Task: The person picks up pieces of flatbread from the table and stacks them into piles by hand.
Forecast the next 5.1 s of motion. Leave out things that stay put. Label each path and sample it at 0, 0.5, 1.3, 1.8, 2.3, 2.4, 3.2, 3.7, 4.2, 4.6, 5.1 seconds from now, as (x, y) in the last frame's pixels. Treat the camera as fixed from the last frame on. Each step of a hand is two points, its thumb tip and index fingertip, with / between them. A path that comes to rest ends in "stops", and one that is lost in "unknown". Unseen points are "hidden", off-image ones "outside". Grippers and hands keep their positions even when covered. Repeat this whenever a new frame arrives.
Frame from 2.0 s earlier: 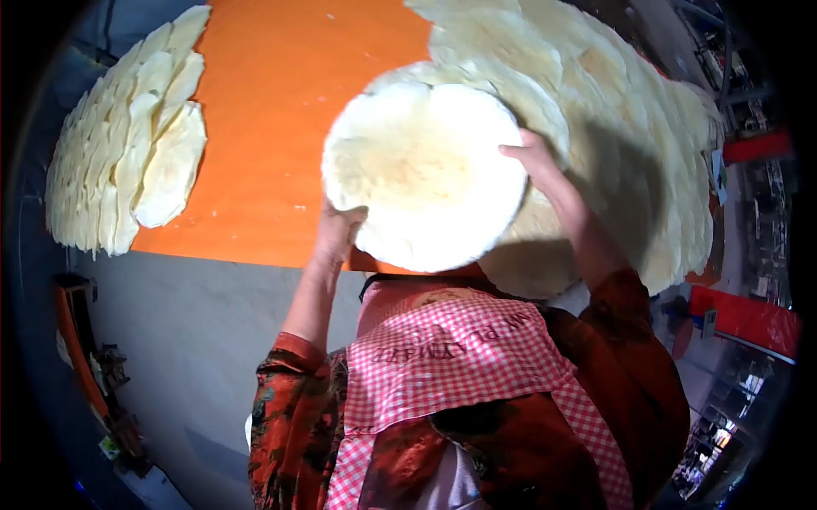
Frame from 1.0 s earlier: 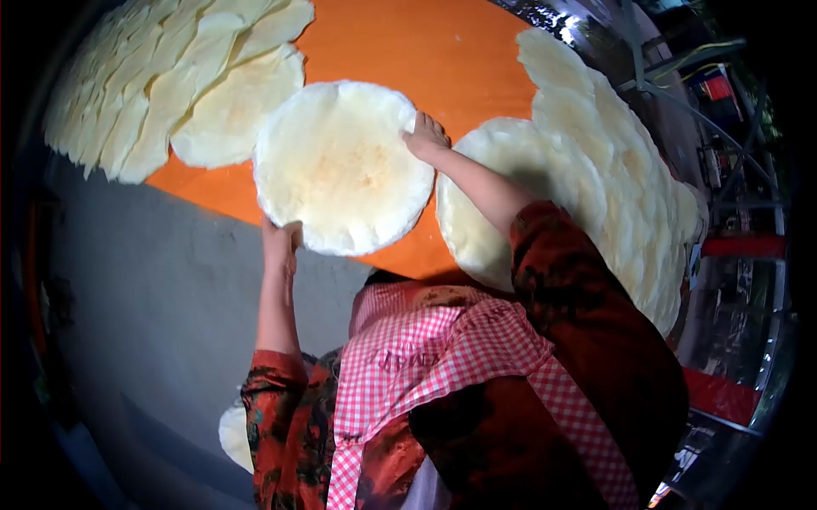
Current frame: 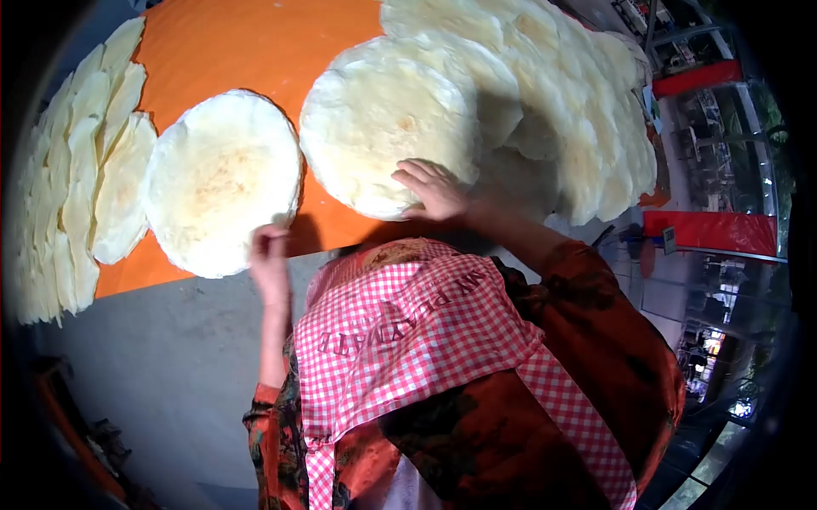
stack of round flatbreads: (388, 127) (395, 130) (401, 113) (401, 115) (401, 113) (401, 114) (409, 125) (390, 138) (394, 122) stops
left hand: (277, 236)/(270, 231) (358, 197)/(368, 194) (352, 165)/(340, 146) (349, 153)/(341, 142) (335, 134)/(347, 136) (336, 134)/(348, 135) (327, 159)/(326, 158) (327, 163)/(328, 170) (343, 166)/(344, 165) (334, 167)/(348, 165) (364, 169)/(375, 163)
right hand: (403, 197)/(401, 178) (422, 181)/(422, 187) (349, 147)/(352, 141) (352, 132)/(346, 140) (353, 142)/(354, 131) (352, 142)/(354, 130) (473, 73)/(467, 78) (525, 36)/(520, 29) (355, 187)/(353, 167) (356, 182)/(359, 165) (385, 180)/(379, 154)

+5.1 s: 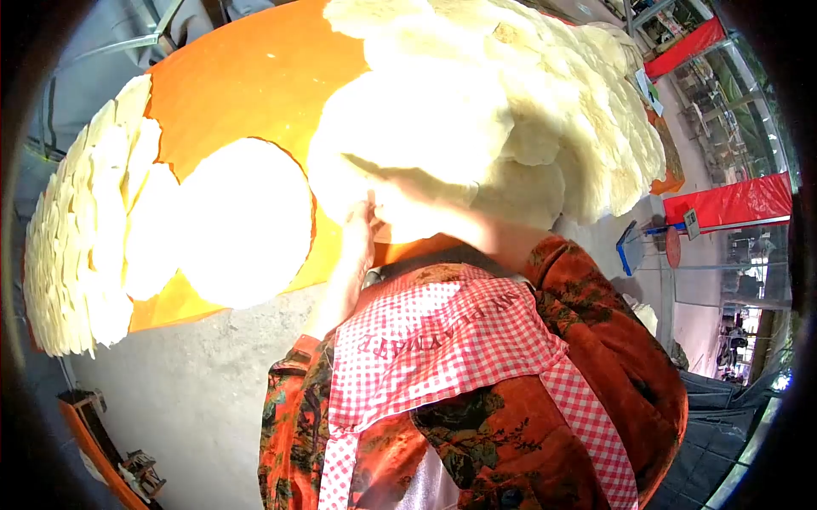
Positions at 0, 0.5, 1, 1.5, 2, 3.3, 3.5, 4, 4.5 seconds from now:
stack of round flatbreads: (393, 150) (405, 150) (403, 151) (397, 143) (398, 148) (402, 147) (409, 147) (406, 147) (386, 87)
left hand: (363, 198)/(374, 192) (351, 202)/(343, 195) (357, 188)/(346, 184) (367, 190)/(366, 193) (382, 191)/(377, 184) (384, 197)/(379, 196) (386, 194)/(384, 196) (387, 196)/(380, 198) (363, 195)/(354, 189)
right hand: (379, 205)/(372, 183) (463, 44)/(440, 29) (426, 90)/(412, 88) (414, 177)/(399, 167) (412, 115)/(412, 115) (438, 163)/(422, 155) (432, 168)/(416, 160) (423, 196)/(410, 171) (424, 19)/(408, 17)

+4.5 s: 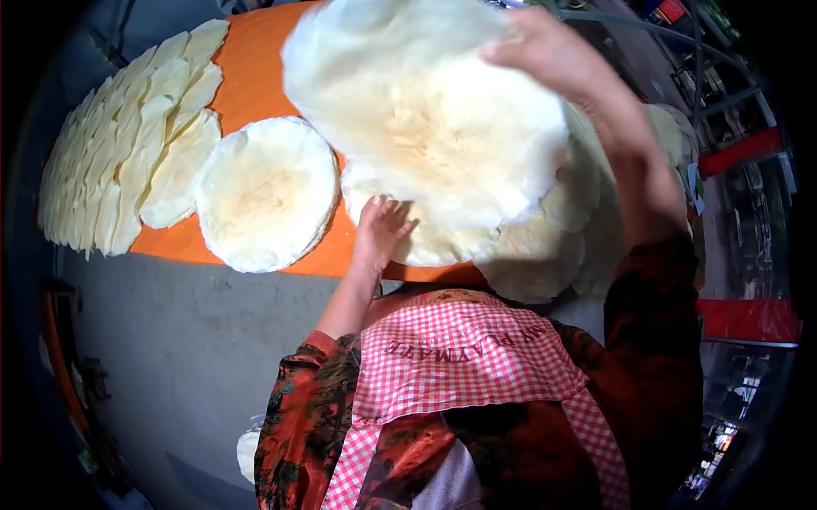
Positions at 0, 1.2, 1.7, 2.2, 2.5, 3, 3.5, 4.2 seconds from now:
stack of round flatbreads: (428, 115) (420, 199) (423, 213) (422, 207) (286, 154) (259, 196) (266, 194) (266, 194)
stack of round flatbreads: hidden hidden hidden hidden (396, 205) (396, 205) (396, 205) (447, 195)
left hand: (384, 207)/(379, 199) (387, 251)/(395, 246) (371, 258)/(371, 249) (367, 248)/(351, 227) (218, 230)/(208, 207) (229, 255)/(222, 248) (281, 267)/(279, 270) (385, 229)/(382, 234)
right hand: (483, 58)/(471, 51) (479, 174)/(473, 176) (486, 167)/(476, 175) (482, 161)/(475, 143) (358, 90)/(350, 69) (313, 159)/(313, 153) (367, 211)/(369, 184) (432, 249)/(426, 236)

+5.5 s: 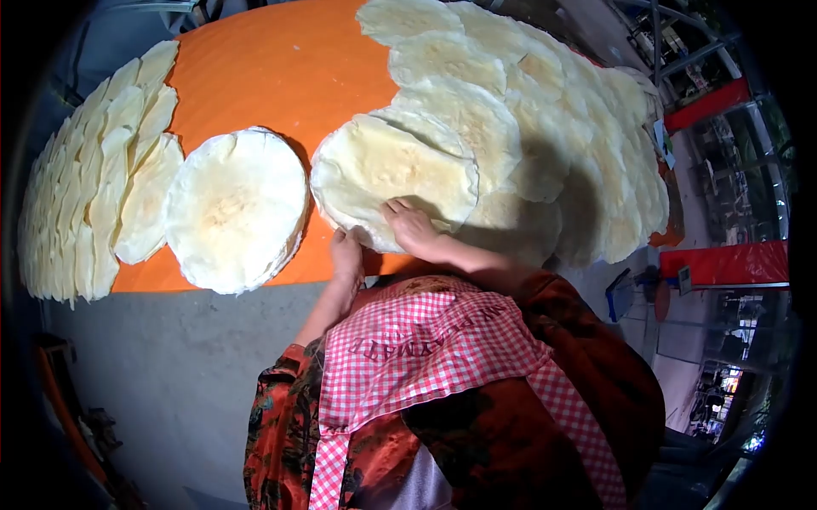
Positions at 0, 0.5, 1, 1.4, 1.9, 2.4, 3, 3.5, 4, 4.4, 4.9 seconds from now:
stack of round flatbreads: (394, 178) (391, 183) (394, 180) (394, 179) (415, 143) (400, 177) (401, 163) (383, 97) (389, 189) (395, 190) (396, 187)
left hand: (354, 228)/(357, 224) (348, 225)/(349, 220) (349, 225)/(345, 223) (351, 224)/(350, 218) (362, 222)/(350, 211) (363, 231)/(360, 226) (365, 214)/(369, 209) (356, 216)/(358, 210) (345, 236)/(345, 228) (359, 239)/(348, 232) (354, 235)/(352, 231)
right hand: (396, 217)/(386, 203) (411, 167)/(407, 165) (394, 213)/(388, 204) (383, 233)/(376, 209) (463, 55)/(460, 50) (415, 215)/(401, 200) (409, 208)/(408, 200) (408, 52)/(402, 41) (450, 156)/(441, 156) (444, 156)/(444, 158) (454, 172)/(448, 162)

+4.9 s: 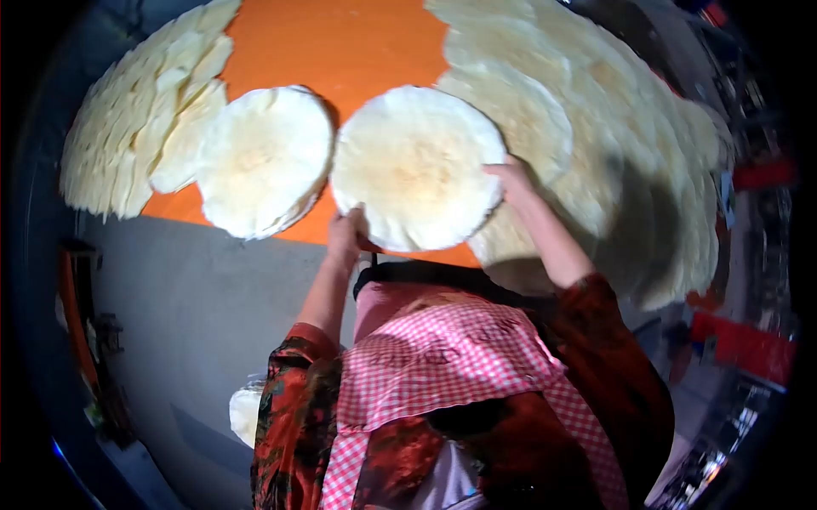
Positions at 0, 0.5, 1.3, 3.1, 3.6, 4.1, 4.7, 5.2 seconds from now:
stack of round flatbreads: (417, 168) (274, 117) (269, 159) (317, 157) stops
bunch of round flatbreads: (508, 121) (508, 121) (508, 121) (499, 129) (513, 37) (496, 71) (488, 0) (474, 9)
left hand: (364, 208)/(365, 203) (183, 180)/(186, 167) (211, 204)/(203, 207) (412, 217)/(412, 200) (451, 175)/(452, 170) (451, 152)/(447, 146) (459, 97)/(461, 95) (454, 101)/(455, 98)
right hand: (484, 166)/(482, 154) (323, 76)/(326, 46) (315, 141)/(330, 146) (570, 156)/(569, 154) (575, 28)/(569, 19) (559, 67)/(568, 68) outside (532, 8)/(537, 14)

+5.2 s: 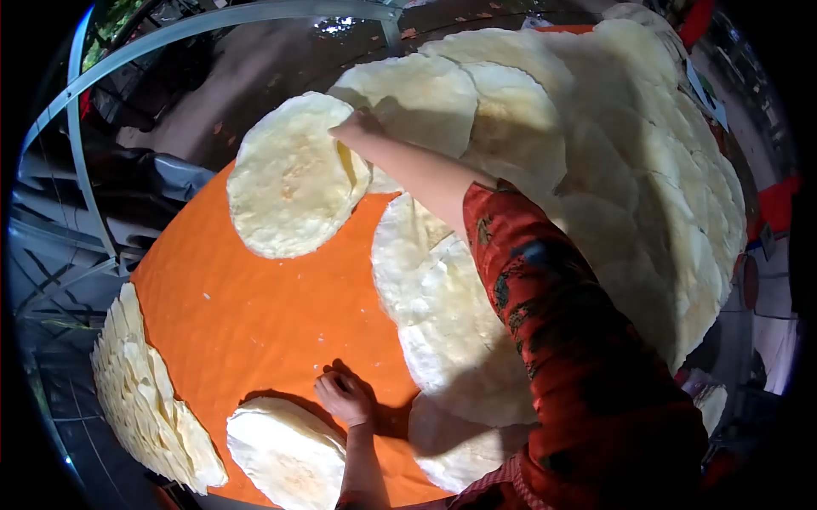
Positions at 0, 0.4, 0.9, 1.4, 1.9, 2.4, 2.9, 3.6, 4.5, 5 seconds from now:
bunch of round flatbreads: (297, 175) (312, 144) (393, 127) (288, 188) (507, 328) (514, 363) (536, 483) (534, 471) (485, 479) (489, 447)
left hand: (342, 380)/(340, 378) (341, 378)/(338, 378) (340, 378)/(337, 377) (340, 378)/(335, 377) (348, 391)/(341, 386) (483, 502)/(480, 496) outside/(510, 490) (496, 507)/(491, 487) (426, 492)/(434, 471) (411, 497)/(396, 492)
right hand: (339, 128)/(354, 123) (347, 93)/(348, 89) (451, 93)/(463, 102) (426, 43)/(421, 57) (582, 290)/(578, 279) (559, 286)/(550, 271) (615, 427)/(601, 401) (598, 444)/(595, 436) (506, 488)/(510, 471) (449, 472)/(450, 462)

